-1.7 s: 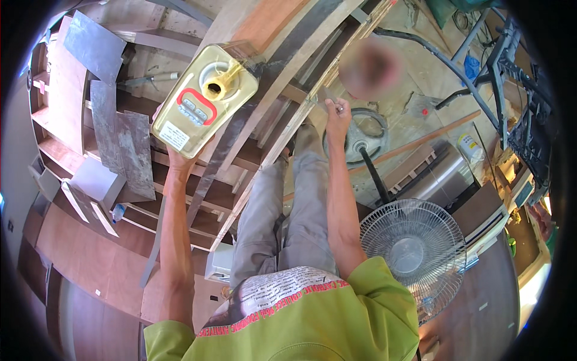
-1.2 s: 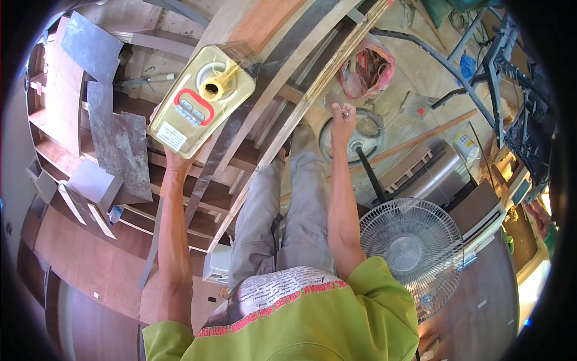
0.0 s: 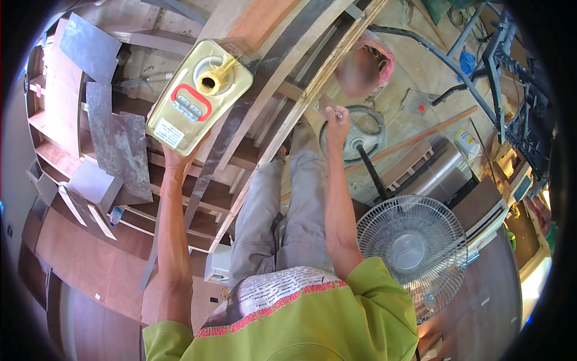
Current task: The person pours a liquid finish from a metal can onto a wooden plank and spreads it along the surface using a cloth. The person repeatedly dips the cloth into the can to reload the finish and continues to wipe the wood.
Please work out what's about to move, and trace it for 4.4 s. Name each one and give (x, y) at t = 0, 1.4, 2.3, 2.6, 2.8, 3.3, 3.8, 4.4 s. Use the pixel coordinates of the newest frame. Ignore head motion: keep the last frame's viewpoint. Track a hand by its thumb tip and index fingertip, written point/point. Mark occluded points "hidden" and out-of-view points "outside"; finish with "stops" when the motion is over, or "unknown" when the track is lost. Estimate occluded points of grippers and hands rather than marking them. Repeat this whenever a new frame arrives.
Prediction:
gold metal can with red handle: (200, 97) (201, 96) (197, 97) (192, 103) (193, 104) (214, 110) (235, 69) (226, 71)
small flat gray scraper: (325, 105) (325, 109) (328, 78) (329, 77) (342, 74) (365, 78) (341, 49) (346, 46)
left hand: (207, 127)/(194, 110) (207, 125)/(196, 111) (197, 130)/(191, 121) (195, 135)/(187, 125) (193, 144)/(184, 123) (201, 140)/(196, 130) (186, 75)/(207, 69) (202, 117)/(179, 67)
right hand: (328, 107)/(332, 107) (326, 111)/(331, 111) (332, 80)/(337, 80) (334, 79)/(339, 77) (342, 76)/(348, 76) (367, 91)/(368, 88) (359, 54)/(354, 48) (348, 54)/(341, 39)

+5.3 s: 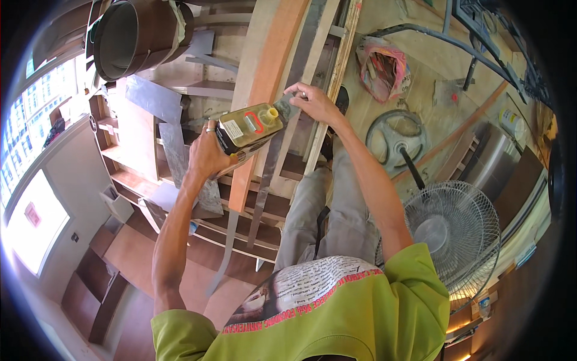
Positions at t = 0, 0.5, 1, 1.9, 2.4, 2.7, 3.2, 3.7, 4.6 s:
gold metal can with red handle: (248, 129) (246, 131) (246, 129) (250, 123) (252, 101) (258, 85) (242, 81) (237, 105) (245, 135)
small flat gray scraper: (287, 106) (283, 108) (283, 108) (289, 103) (302, 79) (312, 79) (362, 48) (363, 19) (358, 20)
left hand: (235, 158)/(211, 121) (233, 158)/(213, 122) (231, 156)/(214, 121) (234, 151)/(215, 114) (235, 129)/(218, 98) (244, 116)/(226, 86) (249, 112)/(232, 94) (246, 133)/(237, 126) (248, 161)/(244, 156)
right hand: (293, 102)/(289, 94) (289, 106)/(285, 97) (288, 105)/(284, 97) (293, 100)/(290, 94) (307, 75)/(301, 69) (315, 74)/(307, 64) (372, 52)/(367, 48) (367, 18)/(368, 24) (360, 18)/(364, 22)

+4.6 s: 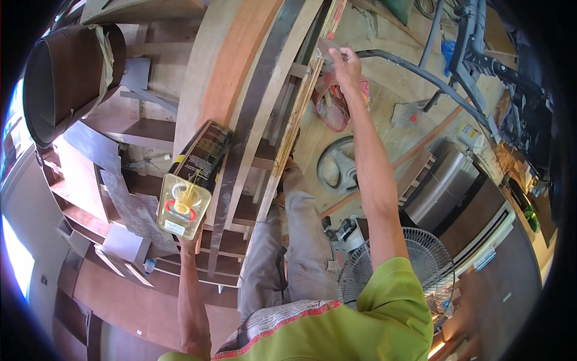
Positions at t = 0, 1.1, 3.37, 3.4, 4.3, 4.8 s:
small flat gray scraper: (327, 50) (335, 41) (325, 72) (326, 73) (333, 76) (323, 85)
right hand: (331, 49)/(334, 53) (339, 41)/(342, 45) (329, 73)/(332, 74) (328, 74)/(331, 75) (338, 77)/(342, 81) (327, 85)/(329, 90)

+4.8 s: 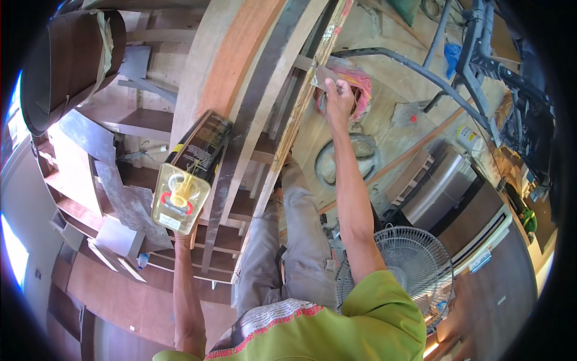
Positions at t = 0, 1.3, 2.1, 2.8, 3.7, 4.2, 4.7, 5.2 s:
gold metal can with red handle: (189, 175) (189, 175) (188, 174) (189, 171) (190, 170) (192, 150) (194, 200) (195, 204)
small flat gray scraper: (324, 79) (325, 90) (325, 93) (315, 100) (357, 72) (337, 125) (263, 163) (240, 178)
left hand: (191, 205)/(191, 201) (193, 206)/(189, 199) (183, 201)/(188, 198) (194, 199)/(191, 196) (200, 199)/(194, 192) (190, 186)/(157, 157) (172, 227)/(155, 190) (177, 232)/(159, 198)
right hand: (328, 78)/(330, 84) (328, 93)/(329, 98) (328, 96)/(330, 102) (319, 101)/(322, 104) (362, 78)/(365, 80) (329, 134)/(327, 127) (272, 163)/(273, 157) (246, 175)/(245, 168)

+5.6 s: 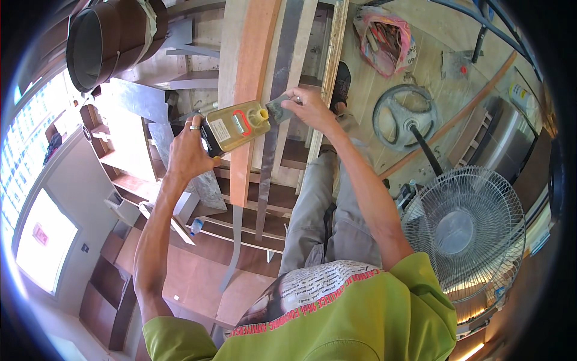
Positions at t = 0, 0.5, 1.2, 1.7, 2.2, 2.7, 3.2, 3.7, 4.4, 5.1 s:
gold metal can with red handle: (234, 129) (236, 132) (237, 135) (238, 136) (240, 131) (211, 125) (219, 133) (225, 140) (232, 142) (233, 143)
small flat gray scraper: (279, 108) (276, 110) (277, 113) (280, 111) (283, 108) (340, 92) (348, 42) (356, 42) hidden hidden
left hand: (214, 158)/(198, 119) (216, 161)/(201, 121) (218, 163)/(203, 126) (220, 164)/(203, 131) (226, 158)/(205, 128) (222, 155)/(204, 140) (233, 157)/(218, 148) (239, 164)/(232, 159) (246, 167)/(239, 163) (248, 166)/(239, 159)
right hand: (283, 104)/(283, 100) (280, 106)/(279, 104) (280, 110)/(279, 106) (284, 106)/(280, 104) (289, 105)/(287, 102) (347, 87)/(348, 78) (351, 45)/(354, 47) (359, 42)/(361, 46) (350, 37)/(354, 41) (358, 46)/(361, 52)

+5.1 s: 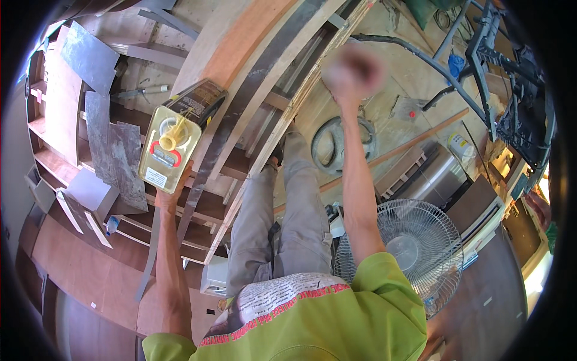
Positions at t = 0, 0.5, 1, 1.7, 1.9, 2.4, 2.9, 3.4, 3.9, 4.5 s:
small flat gray scraper: hidden (325, 73) (324, 71) (322, 87) (318, 81) (324, 83) (315, 93) (317, 94) (307, 104) (304, 104)
right hand: (338, 73)/(338, 78) (330, 74)/(329, 80) (329, 71)/(331, 77) (326, 90)/(327, 96) (321, 83)/(322, 89) (327, 84)/(329, 90) (318, 95)/(318, 100) (320, 97)/(323, 102) (310, 105)/(310, 110) (308, 106)/(310, 111)

